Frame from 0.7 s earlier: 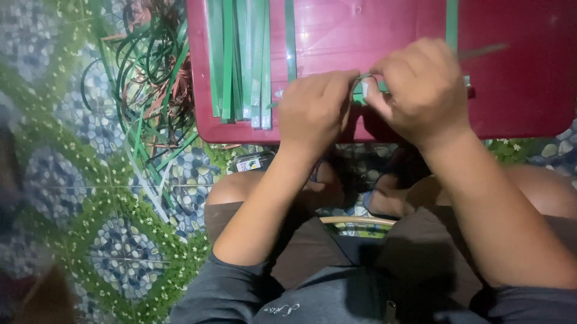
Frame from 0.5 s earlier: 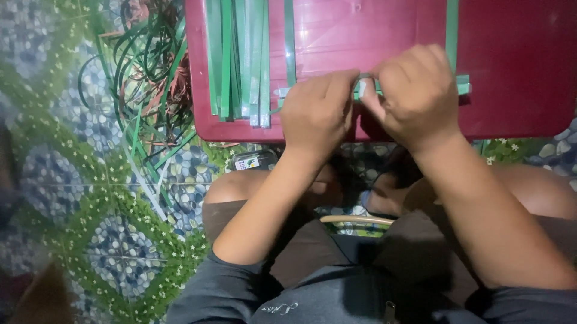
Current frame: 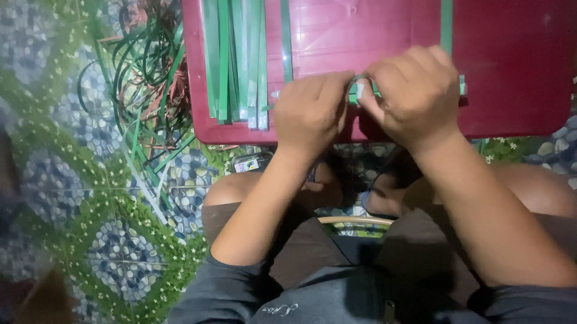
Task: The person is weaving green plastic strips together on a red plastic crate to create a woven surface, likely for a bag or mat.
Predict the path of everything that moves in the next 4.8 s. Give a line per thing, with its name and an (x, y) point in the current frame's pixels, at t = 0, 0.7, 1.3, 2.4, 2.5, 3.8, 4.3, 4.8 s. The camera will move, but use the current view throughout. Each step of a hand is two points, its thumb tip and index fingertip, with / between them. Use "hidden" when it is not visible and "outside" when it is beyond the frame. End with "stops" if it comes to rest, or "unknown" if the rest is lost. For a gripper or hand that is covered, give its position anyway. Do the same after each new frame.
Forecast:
green plastic strip: (359, 76) (349, 45) (347, 42) (370, 55) (368, 63) (353, 74) (353, 68) (332, 66)
left hand: (347, 80)/(348, 79) (277, 53)/(275, 53) (264, 53)/(253, 36) (315, 60)/(300, 34) (325, 64)/(314, 37) (319, 91)/(337, 80) (316, 88)/(335, 77) (299, 70)/(318, 72)
right hand: (364, 70)/(375, 78) (431, 32)/(431, 30) (444, 22)/(446, 24) (413, 59)/(427, 48) (411, 65)/(423, 55) (374, 62)/(381, 65) (377, 59)/(387, 65) (388, 54)/(395, 54)

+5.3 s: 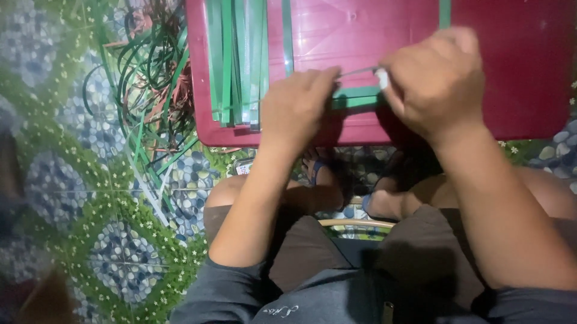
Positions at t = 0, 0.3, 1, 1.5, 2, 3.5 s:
green plastic strip: (344, 74) (282, 99) (289, 94) (346, 78) (334, 59) (354, 64)
left hand: (340, 82)/(335, 69) (325, 81)/(335, 89) (329, 76)/(329, 89) (341, 76)/(333, 83) (282, 61)/(289, 61) (264, 66)/(260, 70)
right hand: (382, 59)/(388, 68) (362, 82)/(370, 83) (366, 76)/(374, 76) (367, 74)/(385, 87) (405, 45)/(417, 52) (452, 54)/(453, 51)

